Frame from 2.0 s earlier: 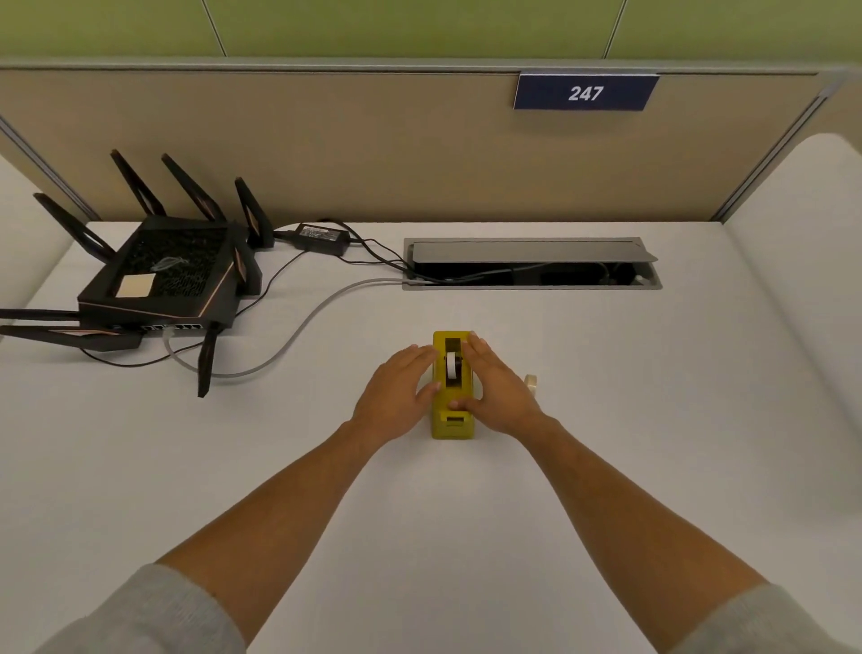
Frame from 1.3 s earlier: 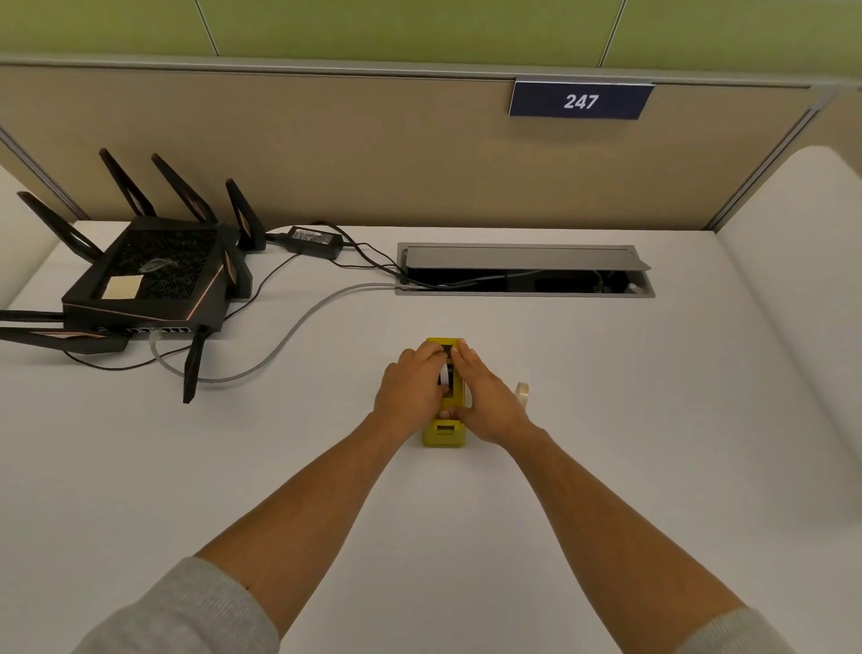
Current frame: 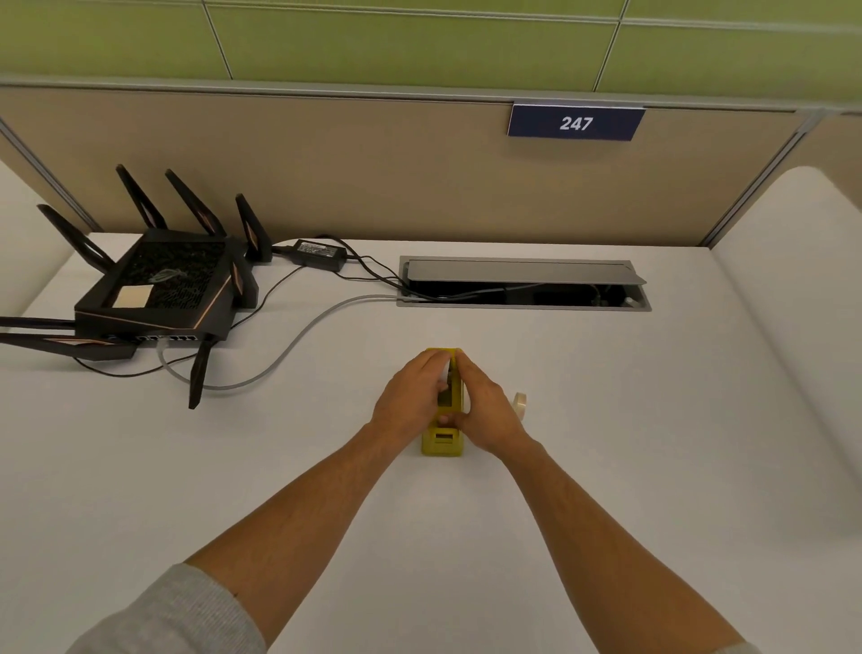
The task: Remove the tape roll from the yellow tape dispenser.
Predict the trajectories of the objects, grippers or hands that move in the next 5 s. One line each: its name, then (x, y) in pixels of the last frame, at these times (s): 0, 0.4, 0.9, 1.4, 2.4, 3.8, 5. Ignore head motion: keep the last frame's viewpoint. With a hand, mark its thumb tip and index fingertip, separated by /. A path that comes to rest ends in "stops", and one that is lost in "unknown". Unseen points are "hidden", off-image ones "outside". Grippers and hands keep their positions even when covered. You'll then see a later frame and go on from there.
white tape roll core: (446, 371) (442, 383) (439, 419) (436, 443) (429, 462) (431, 485) (421, 480)
black dispenser spindle: hidden (444, 389) (433, 420) (433, 445) hidden (430, 483) (440, 465)
left hand: (439, 381)/(452, 352) (440, 389)/(447, 361) (435, 433)/(442, 386) (435, 456)/(441, 408) (434, 471)/(440, 432) (424, 478)/(428, 466) (421, 468)/(429, 459)
right hand: (438, 412)/(454, 350) (446, 392)/(448, 366) (440, 426)/(437, 407) (439, 451)/(441, 434) (440, 462)/(433, 449) (439, 478)/(423, 466) (444, 466)/(428, 454)

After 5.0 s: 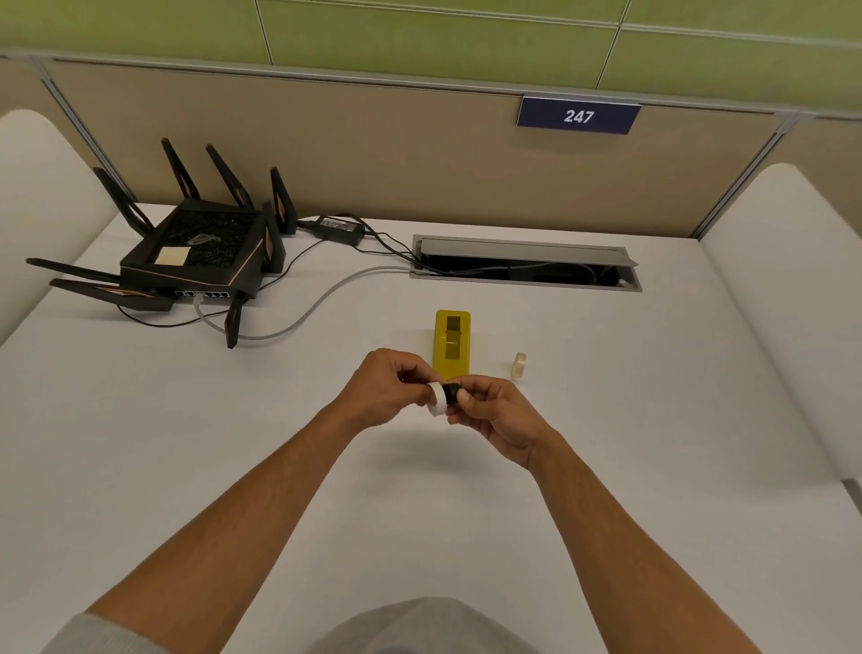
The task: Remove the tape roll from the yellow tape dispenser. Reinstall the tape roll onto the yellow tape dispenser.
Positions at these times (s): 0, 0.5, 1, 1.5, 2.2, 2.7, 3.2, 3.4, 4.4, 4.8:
white tape roll core: (436, 398) (392, 385) (381, 381) (380, 380) (379, 377) (379, 377) (379, 377) (379, 377) hidden hidden
black dispenser spindle: (451, 394) (460, 389) (465, 388) (462, 384) (452, 375) (443, 374) (450, 368) (454, 358) (449, 358) (448, 347)
clear yellowish tape roll: (517, 365) (517, 365) (517, 365) (517, 365) (517, 365) (516, 366) (483, 355) (466, 356) (454, 361) (453, 351)
left hand: (435, 394)/(443, 385) (388, 382)/(391, 378) (382, 379)/(364, 364) (438, 383)/(439, 360) (451, 385)/(453, 364) (441, 383)/(441, 364) (449, 375)/(448, 356) (451, 368)/(451, 346) (444, 366)/(449, 346) (444, 352)/(450, 337)
right hand: (455, 395)/(440, 386) (467, 393)/(458, 384) (472, 392)/(466, 382) (467, 387)/(462, 376) (516, 372)/(512, 371) (518, 349)/(523, 372) (481, 349)/(481, 359) (468, 351)/(465, 359) (467, 364)/(457, 351) (463, 355)/(455, 338)

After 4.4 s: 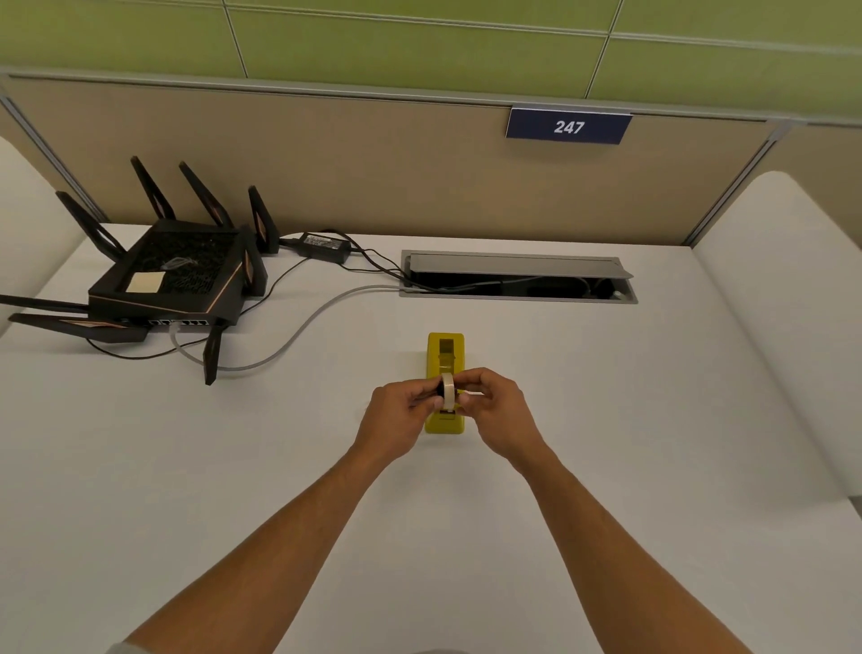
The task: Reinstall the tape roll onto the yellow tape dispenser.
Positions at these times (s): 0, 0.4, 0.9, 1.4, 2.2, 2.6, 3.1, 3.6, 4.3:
black dispenser spindle: (443, 388) (442, 375) (445, 352) stops
clear yellowish tape roll: (448, 391) (447, 378) (449, 354) stops
left hand: (438, 398)/(442, 375) (438, 381)/(443, 365) (440, 356)/(443, 342) (442, 355)/(444, 342) (442, 355)/(443, 343) (439, 356)/(442, 344) (439, 360)/(444, 346) (439, 360)/(443, 342) (439, 368)/(442, 344)
right hand: (462, 395)/(452, 381) (458, 383)/(449, 366) (460, 359)/(457, 345) (457, 354)/(455, 343) (455, 354)/(454, 344) (454, 355)/(451, 345) (454, 359)/(453, 342) (452, 357)/(451, 337) (453, 356)/(454, 350)

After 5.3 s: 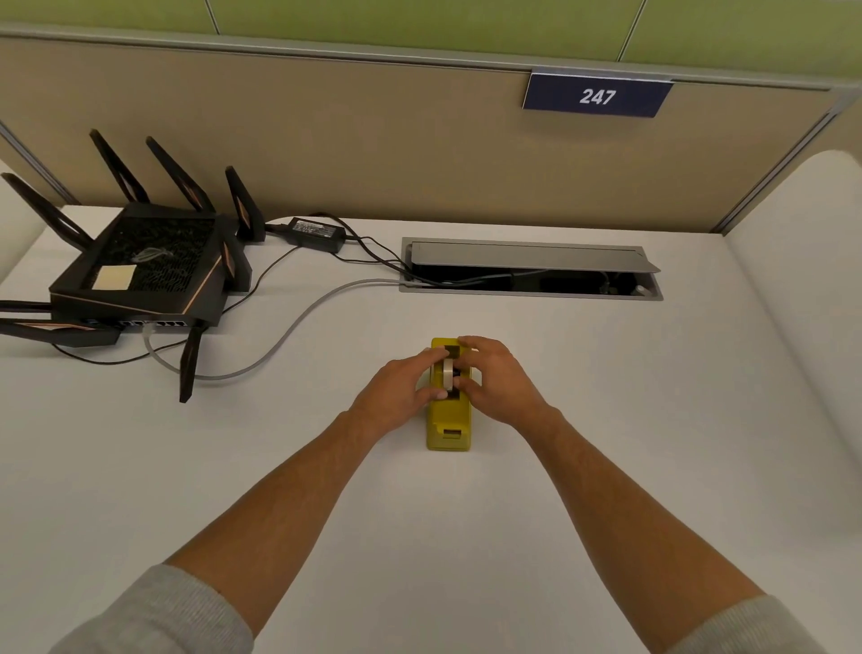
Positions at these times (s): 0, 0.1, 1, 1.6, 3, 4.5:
left hand: (445, 390)/(443, 347) (446, 393)/(442, 348) (447, 409)/(445, 349) (446, 406)/(439, 344) (447, 414)/(440, 351) (443, 413)/(440, 351)
right hand: (454, 376)/(451, 364) (456, 377)/(451, 362) (455, 395)/(455, 392) (457, 397)/(455, 395) (457, 463)/(458, 462) (476, 468)/(473, 455)

